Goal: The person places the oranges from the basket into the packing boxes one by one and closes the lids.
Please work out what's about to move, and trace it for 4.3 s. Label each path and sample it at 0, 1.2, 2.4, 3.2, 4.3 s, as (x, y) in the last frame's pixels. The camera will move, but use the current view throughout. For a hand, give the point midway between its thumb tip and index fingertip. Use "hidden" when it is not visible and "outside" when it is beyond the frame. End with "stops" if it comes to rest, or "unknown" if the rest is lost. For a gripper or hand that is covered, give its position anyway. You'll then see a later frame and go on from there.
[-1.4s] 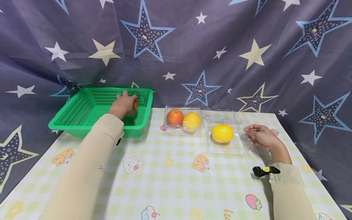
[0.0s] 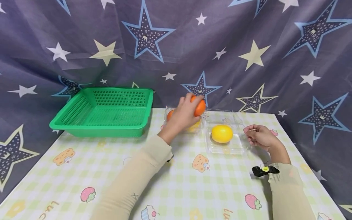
orange: (199, 106) (246, 134) (242, 139) stops
clear plastic clamshell box: (226, 136) (226, 136) (226, 136) (236, 136) (236, 133)
left hand: (197, 107) (244, 135) (229, 122) (216, 112) (214, 100)

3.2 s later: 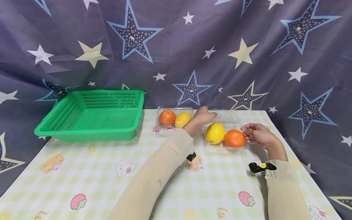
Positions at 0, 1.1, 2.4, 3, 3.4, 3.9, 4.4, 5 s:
left hand: (207, 111) (204, 99) (206, 146) (203, 148) (205, 146) (204, 145) (204, 144) (203, 142)

